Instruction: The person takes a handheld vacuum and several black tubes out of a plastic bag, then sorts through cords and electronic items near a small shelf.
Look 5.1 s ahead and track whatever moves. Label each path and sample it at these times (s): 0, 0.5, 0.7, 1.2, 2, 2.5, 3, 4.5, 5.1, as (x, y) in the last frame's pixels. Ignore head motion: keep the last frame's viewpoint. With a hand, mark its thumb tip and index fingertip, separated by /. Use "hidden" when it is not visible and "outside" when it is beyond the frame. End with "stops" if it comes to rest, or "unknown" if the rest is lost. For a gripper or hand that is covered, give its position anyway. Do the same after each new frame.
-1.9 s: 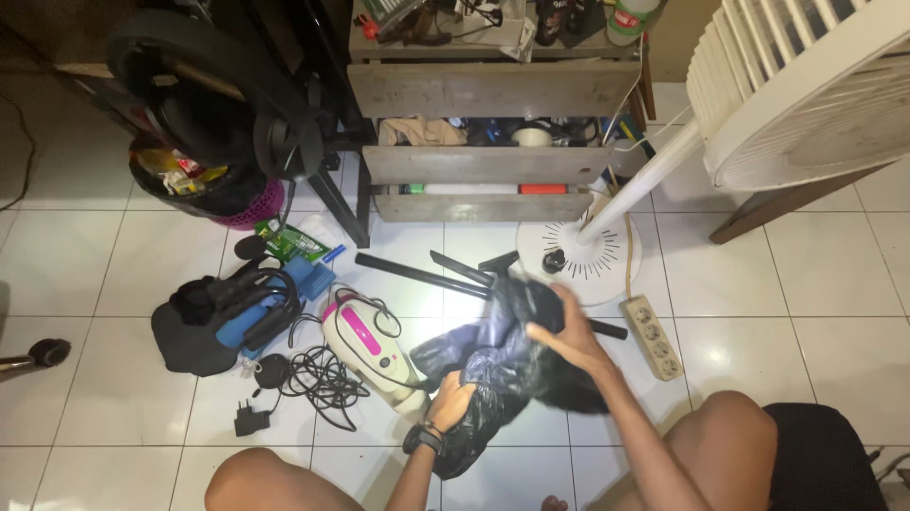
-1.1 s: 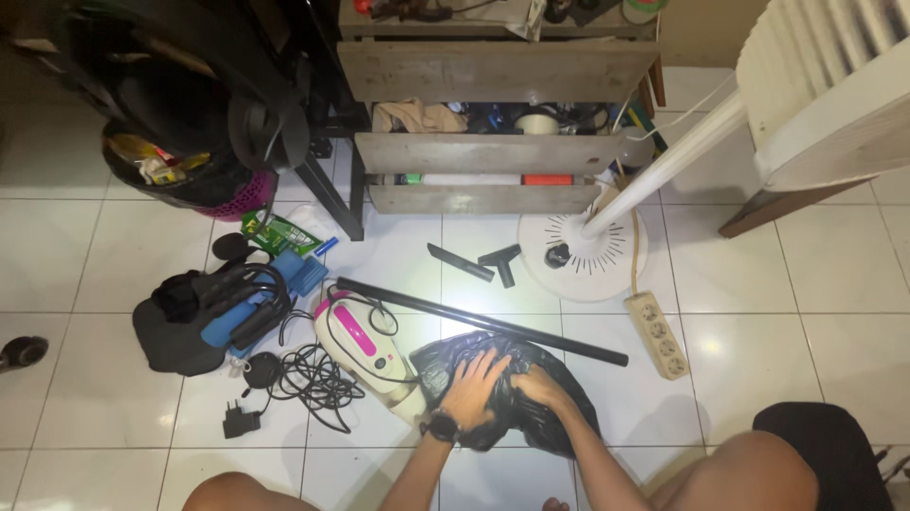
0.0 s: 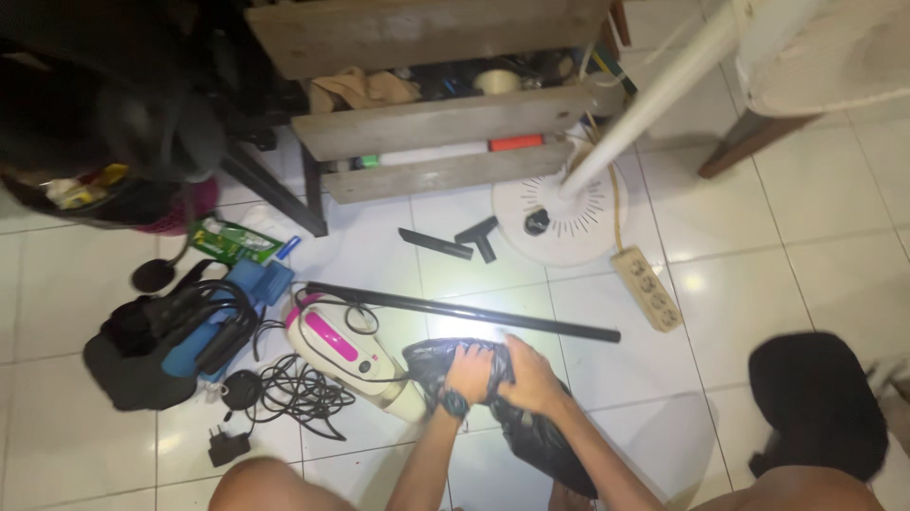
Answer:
black plastic bag: (505, 402) (591, 436) (623, 434) (505, 378) (492, 365) (533, 395) (743, 470) outside outside
left hand: (485, 382)/(491, 354) (582, 382)/(586, 338) (618, 390)/(610, 337) (509, 368)/(496, 336) (494, 376)/(482, 351) (493, 374)/(460, 342) (601, 366)/(619, 361) outside outside
right hand: (505, 382)/(515, 337) (570, 393)/(588, 378) (591, 399)/(604, 378) (527, 383)/(512, 342) (483, 280)/(490, 265) (508, 399)/(516, 357) (645, 418)/(652, 385) outside outside

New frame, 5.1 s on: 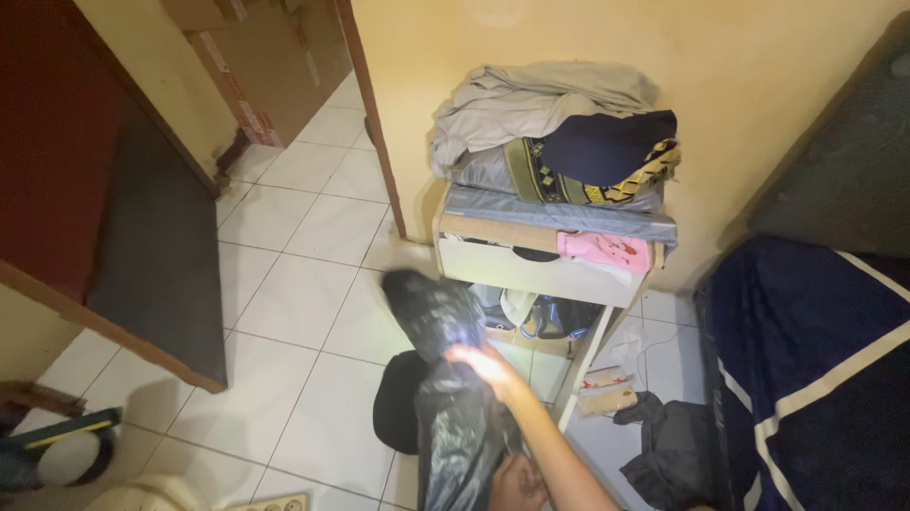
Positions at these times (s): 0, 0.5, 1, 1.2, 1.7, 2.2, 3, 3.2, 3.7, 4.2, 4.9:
black plastic bag: (452, 390) (493, 328) (481, 283) (466, 285) (460, 286) (484, 296) (476, 286) (476, 286) (476, 286) hidden hidden
white lower cabinet door: (586, 366) (586, 366) (586, 366) (586, 366) (586, 366) (586, 366) (573, 392) (561, 385) (518, 320) (535, 320) (499, 320)
left hand: (545, 480)/(524, 454) (474, 377)/(463, 361) (508, 293)/(505, 280) (502, 305)/(504, 300) (484, 284)/(479, 275) (488, 260)/(485, 250) (506, 438)/(501, 416) (480, 456)/(471, 402) (446, 370)/(445, 356) (472, 301)/(458, 284) (481, 451)/(478, 414)
right hand: (452, 353)/(449, 348) (545, 326)/(579, 344) (557, 277)/(569, 277) (520, 287)/(546, 281) (527, 279)/(535, 275) (514, 280)/(518, 273) (566, 425)/(591, 397) (530, 421)/(547, 392) (472, 330)/(486, 297) (478, 396)/(470, 374) (595, 374)/(617, 369)

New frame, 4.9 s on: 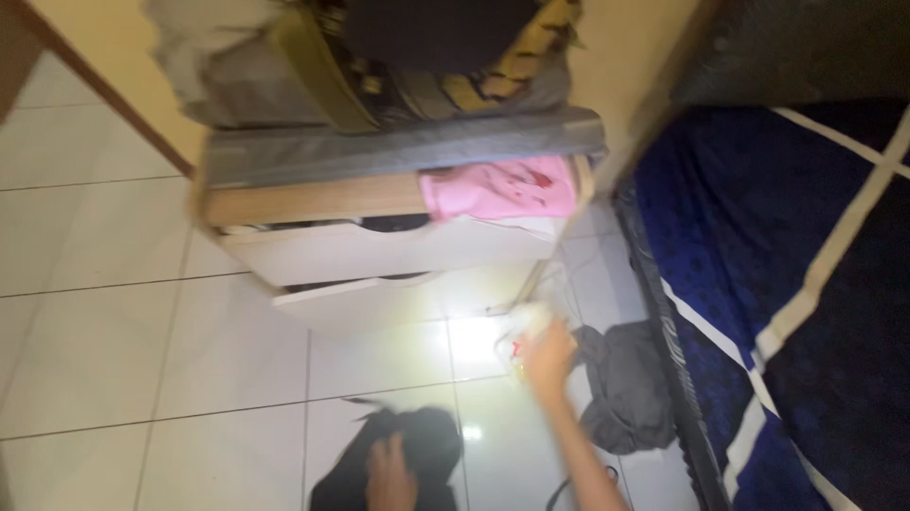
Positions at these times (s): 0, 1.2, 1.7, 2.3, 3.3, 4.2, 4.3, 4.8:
white paper wrapper: (523, 338) outside hidden hidden hidden hidden hidden hidden
left hand: (414, 475)/(397, 431) outside outside unknown
right hand: (526, 334)/(550, 319) outside outside unknown

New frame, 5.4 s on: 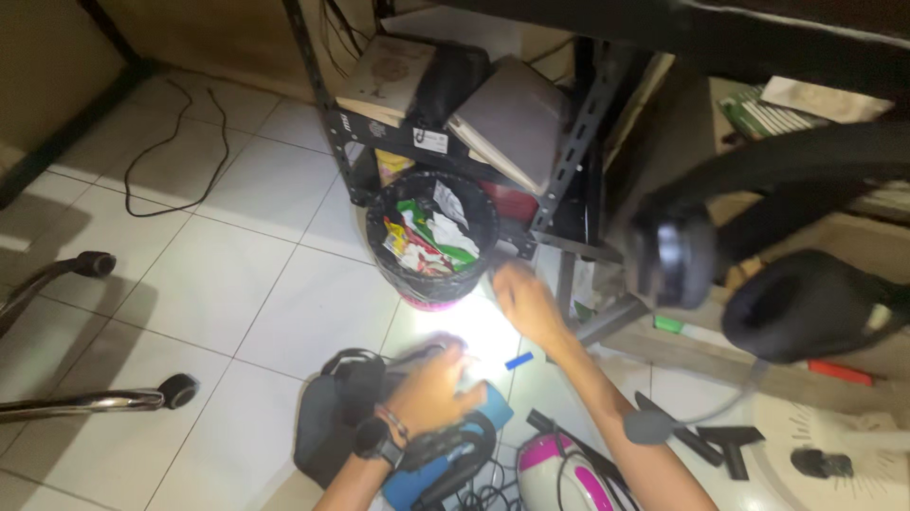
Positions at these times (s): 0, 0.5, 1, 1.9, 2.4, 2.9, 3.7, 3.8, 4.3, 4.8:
white and pink handheld vacuum: (562, 478) (562, 478) (562, 478) (562, 478) (562, 478) (562, 478) outside outside outside outside
black power cord with plug: (491, 490) (491, 490) (491, 490) (491, 490) (491, 490) (491, 490) (491, 490) (491, 490) (491, 490) outside
long black tube: (586, 454) (586, 454) (586, 454) (586, 454) (586, 454) (586, 454) outside outside outside outside
black pouch with strap: (341, 419) (341, 419) (341, 419) (341, 419) (341, 419) (376, 393) (379, 386) stops
blue device with black hose: (448, 447) (448, 447) (448, 447) (448, 447) (428, 448) (460, 412) (518, 412) stops
left hand: (476, 389)/(475, 350) (516, 433)/(515, 397) (487, 417)/(475, 383) (453, 460)/(428, 412) (367, 453)/(317, 452) (386, 440)/(367, 427) outside outside outside outside
right hand: (504, 286)/(504, 288) (589, 419)/(584, 415) (598, 420)/(580, 405) (546, 480)/(531, 468) (438, 455)/(452, 448) (481, 425)/(493, 417) outside outside (636, 440)/(628, 437) outside/(585, 503)

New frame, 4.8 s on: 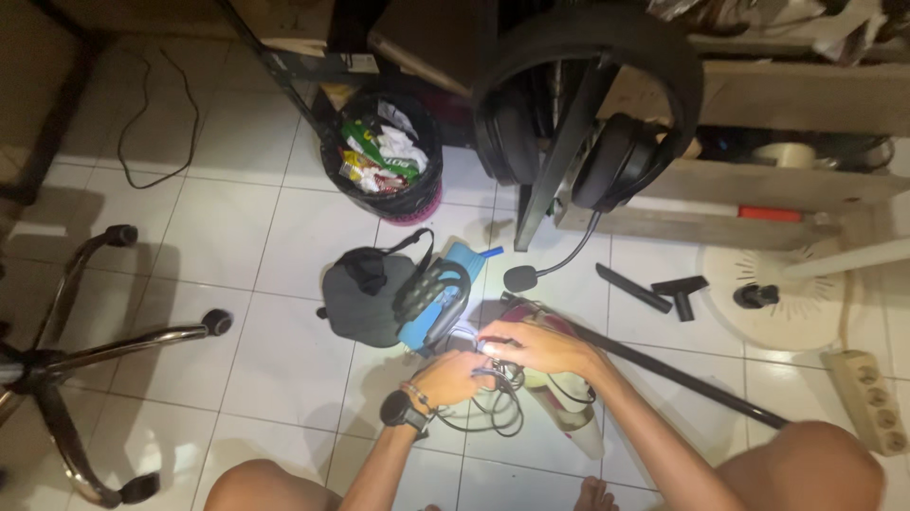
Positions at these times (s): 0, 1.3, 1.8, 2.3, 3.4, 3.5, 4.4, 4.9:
white and pink handheld vacuum: (557, 376) (553, 348) (557, 369) (557, 378) (557, 378) (557, 378) (584, 374) (561, 396)
black power cord with plug: (491, 390) (442, 277) (435, 233) (453, 274) (699, 289) (715, 293) (667, 289) (747, 301)
left hand: (488, 382)/(485, 372) (409, 251)/(415, 245) (383, 222)/(389, 225) (407, 273)/(408, 272) (524, 252)/(529, 246) (497, 243)/(510, 228) (596, 401)/(599, 368) (637, 401)/(625, 349)
right hand: (490, 351)/(483, 339) (586, 352)/(574, 321) (569, 382)/(561, 346) (504, 309)/(494, 293) (829, 276)/(808, 278) (848, 280)/(820, 281) (634, 332)/(634, 335) (726, 304)/(729, 297)

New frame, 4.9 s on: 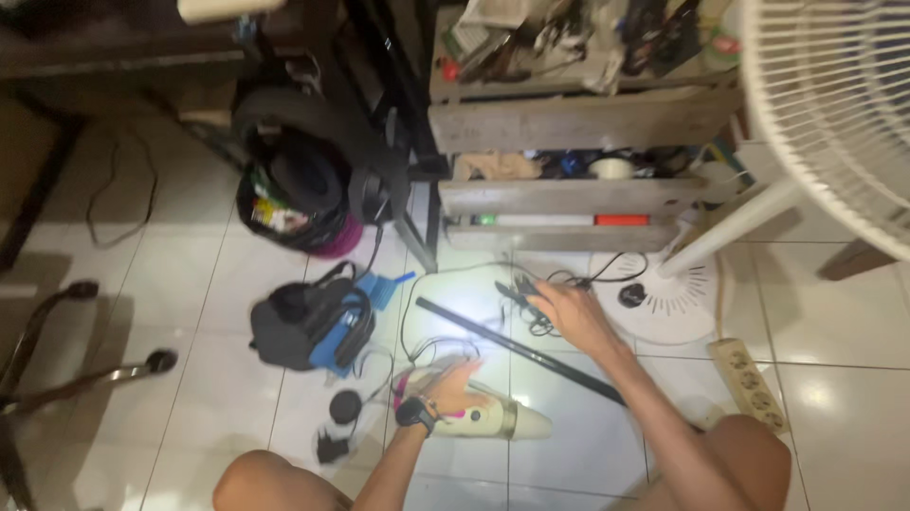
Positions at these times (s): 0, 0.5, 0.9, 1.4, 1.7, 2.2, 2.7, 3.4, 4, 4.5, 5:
black power cord with plug: (562, 301) (538, 312) (515, 311) (532, 308) (535, 304) (529, 314) (532, 321) (537, 331) (527, 329) (544, 310) (563, 318)
left hand: (493, 400)/(486, 355) (473, 333)/(474, 323) (437, 260)/(448, 275) (461, 316)/(469, 286) (433, 337)/(434, 338) (409, 357)/(423, 355) (403, 344)/(389, 314) (390, 301)/(390, 303) (462, 277)/(477, 278) (589, 344)/(599, 332) (532, 273)/(536, 258)
right hand: (535, 304)/(543, 299) (585, 174)/(584, 159) (534, 292)/(541, 299) (513, 304)/(495, 314) (503, 316)/(500, 328) (435, 352)/(432, 345) (415, 332)/(408, 306) (454, 324)/(437, 320) (568, 303)/(557, 297) (602, 295)/(595, 310) (685, 240)/(702, 237)

